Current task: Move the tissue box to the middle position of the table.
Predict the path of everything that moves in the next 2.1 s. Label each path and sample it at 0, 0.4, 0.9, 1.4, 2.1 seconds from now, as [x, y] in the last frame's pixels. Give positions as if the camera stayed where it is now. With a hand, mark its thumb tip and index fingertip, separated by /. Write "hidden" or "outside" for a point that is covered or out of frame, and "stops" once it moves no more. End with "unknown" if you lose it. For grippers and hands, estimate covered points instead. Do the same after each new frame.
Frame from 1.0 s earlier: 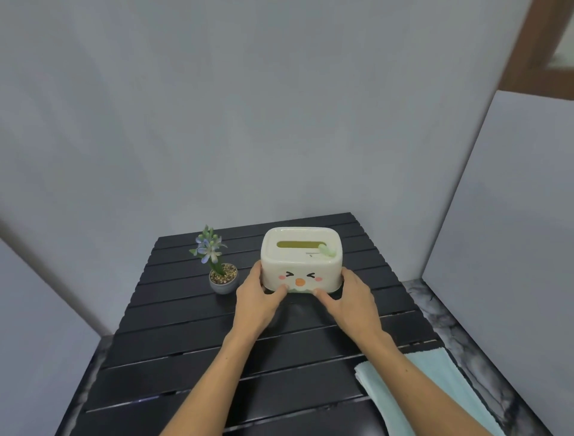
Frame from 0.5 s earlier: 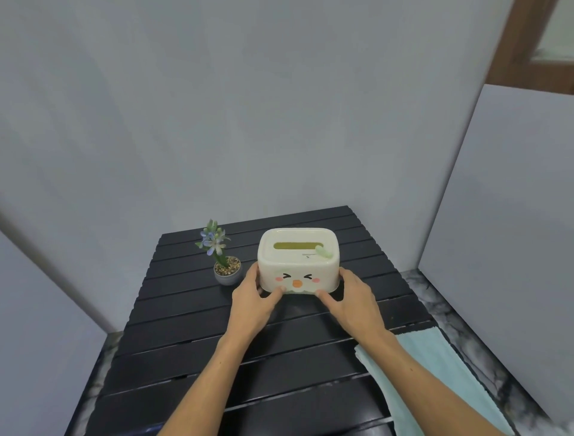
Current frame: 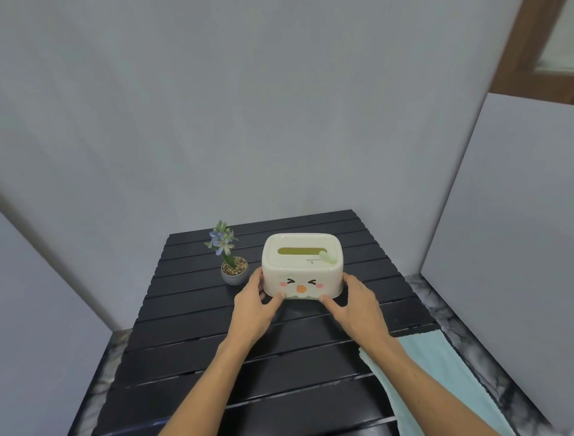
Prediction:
cream tissue box with cartoon face: [303, 266] [301, 268] [301, 267] [296, 260] [290, 248]
left hand: [284, 295]/[270, 268] [284, 290]/[259, 262] [285, 283]/[267, 249] [284, 275]/[262, 248] [278, 262]/[262, 238]
right hand: [319, 296]/[337, 276] [318, 291]/[348, 255] [315, 290]/[338, 252] [313, 279]/[330, 242] [309, 263]/[323, 231]

